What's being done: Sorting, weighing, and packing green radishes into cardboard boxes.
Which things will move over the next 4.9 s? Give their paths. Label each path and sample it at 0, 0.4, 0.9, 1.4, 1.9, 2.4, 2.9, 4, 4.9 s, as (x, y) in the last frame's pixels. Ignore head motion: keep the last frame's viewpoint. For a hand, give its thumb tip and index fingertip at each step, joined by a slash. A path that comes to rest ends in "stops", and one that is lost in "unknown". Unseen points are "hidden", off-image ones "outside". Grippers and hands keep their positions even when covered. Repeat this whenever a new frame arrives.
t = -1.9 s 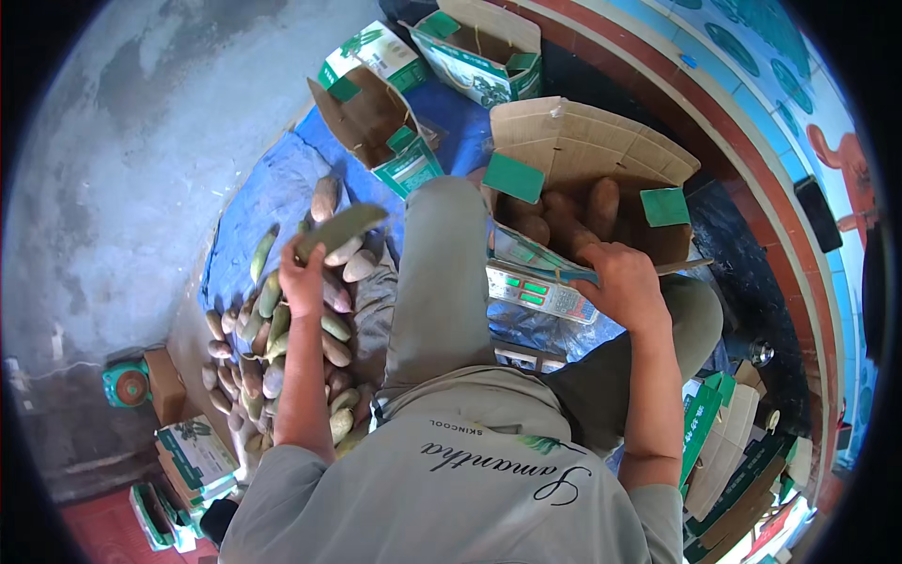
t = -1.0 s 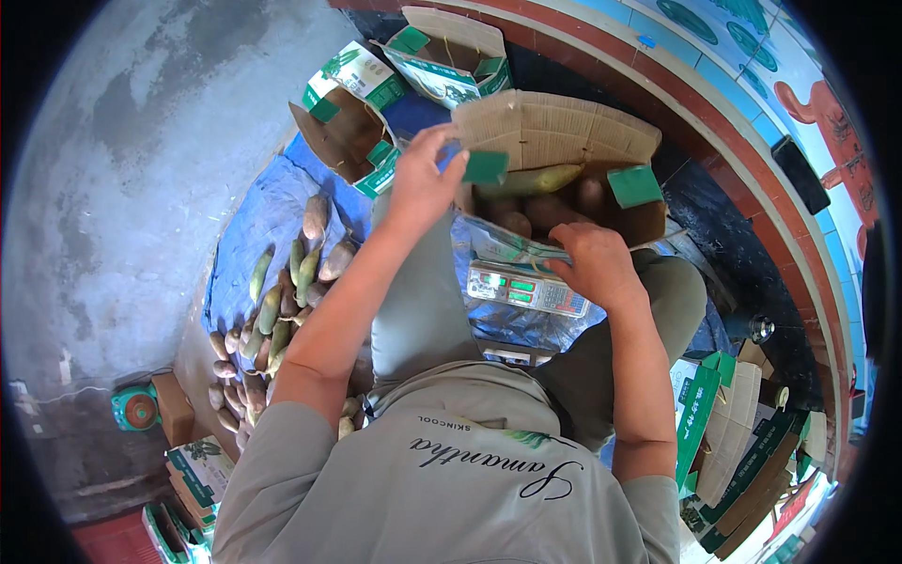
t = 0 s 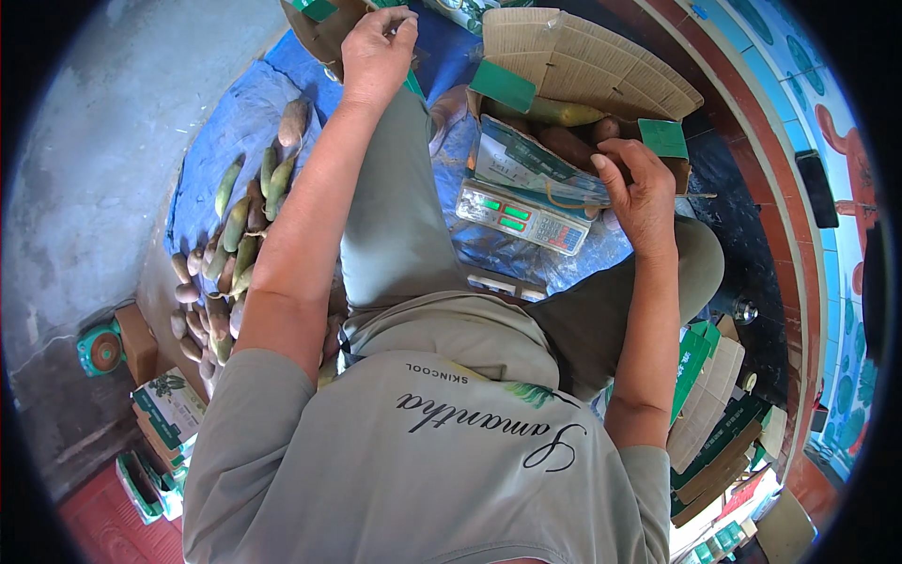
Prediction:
empty green and white cardboard box: (321, 28) (321, 28) (321, 28) (321, 28) (321, 28) (321, 28) (321, 28) (368, 35) (423, 8)
empty green and white cardboard box: (700, 384) (700, 384) (700, 384) (700, 384) (700, 384) (672, 371) (669, 373) (675, 362) (670, 370)
left hand: (414, 23)/(413, 14) (417, 24)/(412, 18) (426, 24)/(426, 18) (433, 29)/(438, 25) (421, 32)/(428, 28) (425, 31)/(433, 23) (469, 41)/(472, 37) (357, 62)/(356, 63) (440, 44)/(404, 24)
right hand: (597, 160)/(610, 154) (617, 152)/(627, 150) (576, 190)/(590, 168) (575, 175)/(589, 170) (577, 175)/(592, 168) (687, 364)/(707, 369) (679, 390)/(686, 392) (668, 343)/(672, 341) (651, 363)/(657, 357)

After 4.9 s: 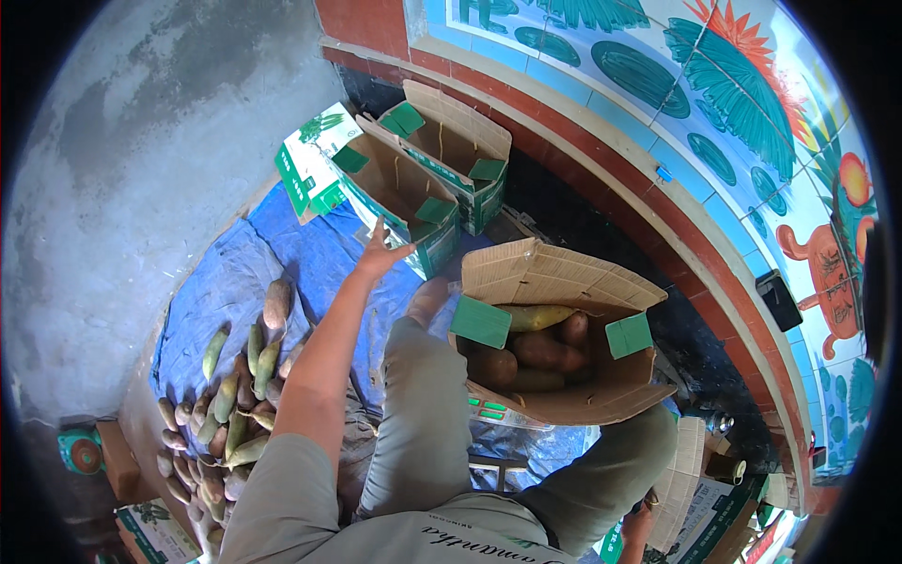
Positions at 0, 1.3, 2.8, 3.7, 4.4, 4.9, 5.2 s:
empty green and white cardboard box: (651, 505) (812, 241) (318, 255) (337, 242) (347, 234) stops
left hand: (415, 246)/(380, 217) (631, 484)/(676, 407) (293, 296)/(282, 276) (323, 273)/(321, 263) (321, 277)/(300, 248) (406, 299)/(397, 249) (414, 292)/(409, 245)
right hand: (632, 503)/(638, 496) (817, 438)/(812, 408) (590, 423)/(591, 409) (608, 428)/(609, 416) (673, 434)/(678, 424) (687, 467)/(691, 463) (690, 531)/(706, 529)

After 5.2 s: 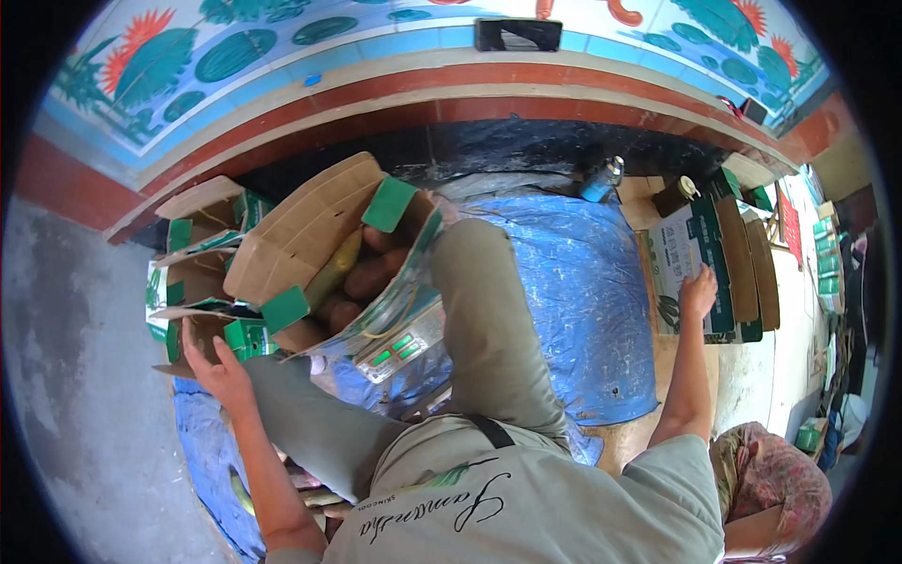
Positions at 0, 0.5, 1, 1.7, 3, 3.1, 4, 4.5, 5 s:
empty dark green and white cardboard box: (688, 268) (688, 268) (692, 276) (689, 279) (700, 231) (701, 217) (137, 238) (161, 308) (174, 317)
empty dark green and white cardboard box: (753, 275) (753, 275) (760, 276) (753, 271) (808, 198) (818, 190) (125, 30) (140, 216) (162, 218)
left hand: (216, 341)/(189, 322) (223, 323)/(200, 300) (223, 317)/(206, 295) (226, 317)/(208, 297) (252, 304)/(231, 288) (250, 305)/(229, 290) (143, 308)/(138, 278) (153, 350)/(161, 309) (190, 340)/(194, 333)
right hand: (693, 279)/(707, 264) (714, 309)/(726, 304) (727, 298)/(732, 303) (742, 318)/(752, 313) (801, 301)/(808, 299) (804, 290)/(810, 288) (143, 42)/(132, 31) (167, 282)/(164, 279) (195, 304)/(168, 283)

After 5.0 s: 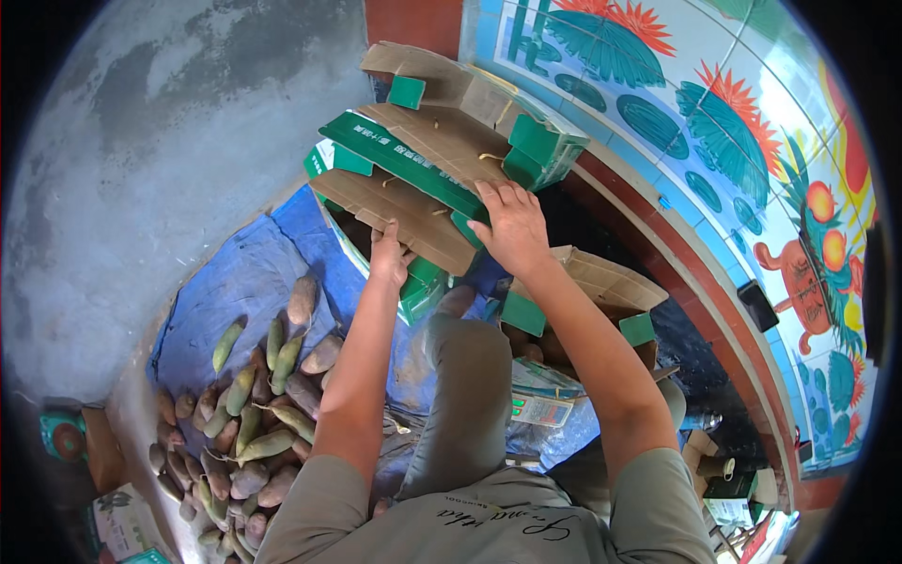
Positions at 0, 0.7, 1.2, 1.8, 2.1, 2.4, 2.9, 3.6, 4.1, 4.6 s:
green cardboard box filled with radishes: (581, 327) (581, 327) (583, 322) (576, 314) (580, 312) (586, 315) (582, 322) (688, 428) (644, 533) (698, 507)
empty dark green and white cardboard box: (409, 190) (430, 192) stops
left hand: (394, 220)/(393, 217) (400, 286)/(386, 270) (545, 340)/(547, 319) (534, 348)/(531, 330) (537, 341)/(532, 328) (543, 341)/(537, 330) (547, 356)/(542, 347) (633, 425)/(631, 424) (656, 483)/(656, 479) (574, 362)/(574, 357)
right hand: (481, 223)/(487, 184) (668, 331)/(675, 323) (645, 347)/(648, 346) (629, 331)/(634, 337) (631, 327)/(637, 335) (625, 285)/(638, 272) (601, 284)/(605, 279) (701, 421)/(705, 425) (688, 533)/(687, 537) (706, 422)/(705, 422)

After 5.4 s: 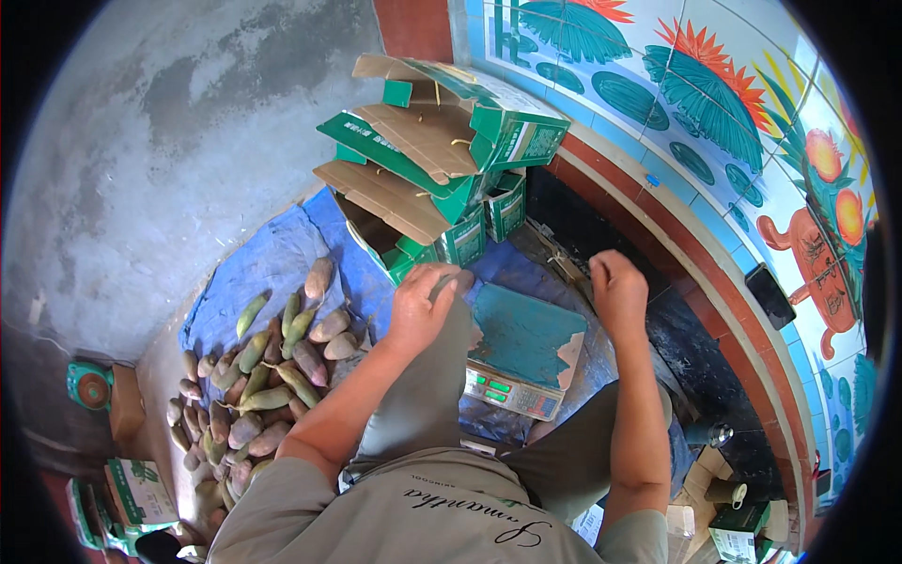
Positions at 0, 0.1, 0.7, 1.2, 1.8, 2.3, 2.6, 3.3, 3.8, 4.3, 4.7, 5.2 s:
empty dark green and white cardboard box: (465, 120) (465, 120) (475, 119) (522, 144) (557, 238) (591, 272) (573, 303) (556, 307) (543, 315) (545, 309) (547, 313) (547, 303)
left hand: (454, 282)/(455, 270) (454, 268)/(455, 255) (457, 84)/(450, 101) (515, 84)/(523, 89) (658, 284)/(658, 286) (614, 352)/(628, 297) (520, 352)/(531, 324) (541, 346)/(543, 345) (548, 349)/(550, 346) (555, 344)/(556, 342) (514, 338)/(513, 336) (519, 322)/(522, 322)
right hand: (599, 264)/(602, 265) (594, 270)/(597, 271) (596, 276)/(600, 276) (614, 268)/(625, 258) (653, 300)/(671, 263) (685, 295)/(689, 278) (658, 293)/(659, 280) (652, 294)/(656, 284) (633, 289)/(641, 274) (616, 302)/(620, 300) (594, 325)/(601, 325) (579, 349)/(581, 327)

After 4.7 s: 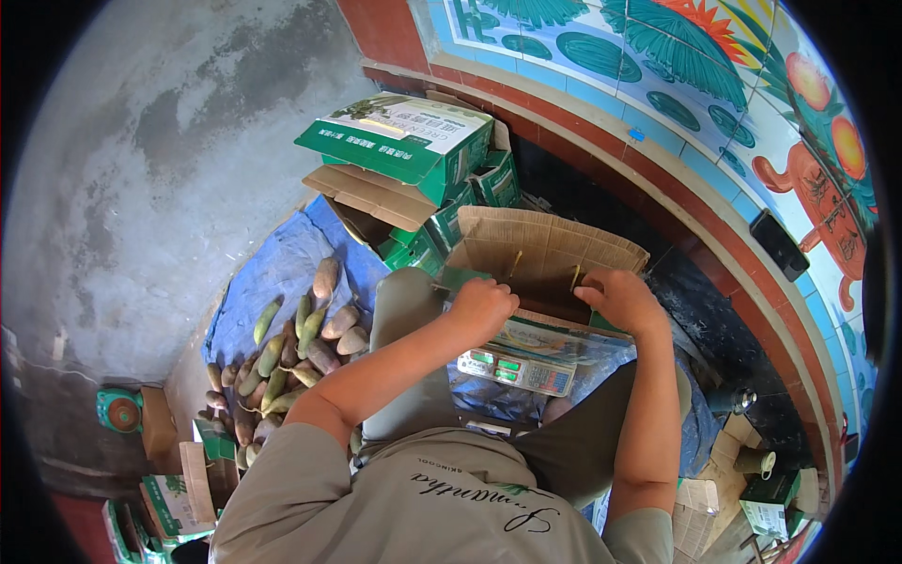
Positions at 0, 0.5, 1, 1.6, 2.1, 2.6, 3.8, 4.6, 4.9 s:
left hand: (508, 312)/(507, 311) (511, 296)/(514, 295) (512, 275)/(502, 262) (402, 215)/(395, 219) (402, 196)/(393, 179) (376, 183)/(371, 178) (487, 304)/(485, 288) (485, 320)/(484, 307) (484, 319)/(482, 306)
right hand: (585, 291)/(595, 290) (575, 318)/(575, 295) (572, 317)/(567, 307) (568, 315)/(565, 311) (566, 314)/(565, 311) (566, 314)/(566, 312) (572, 314)/(559, 312) stops

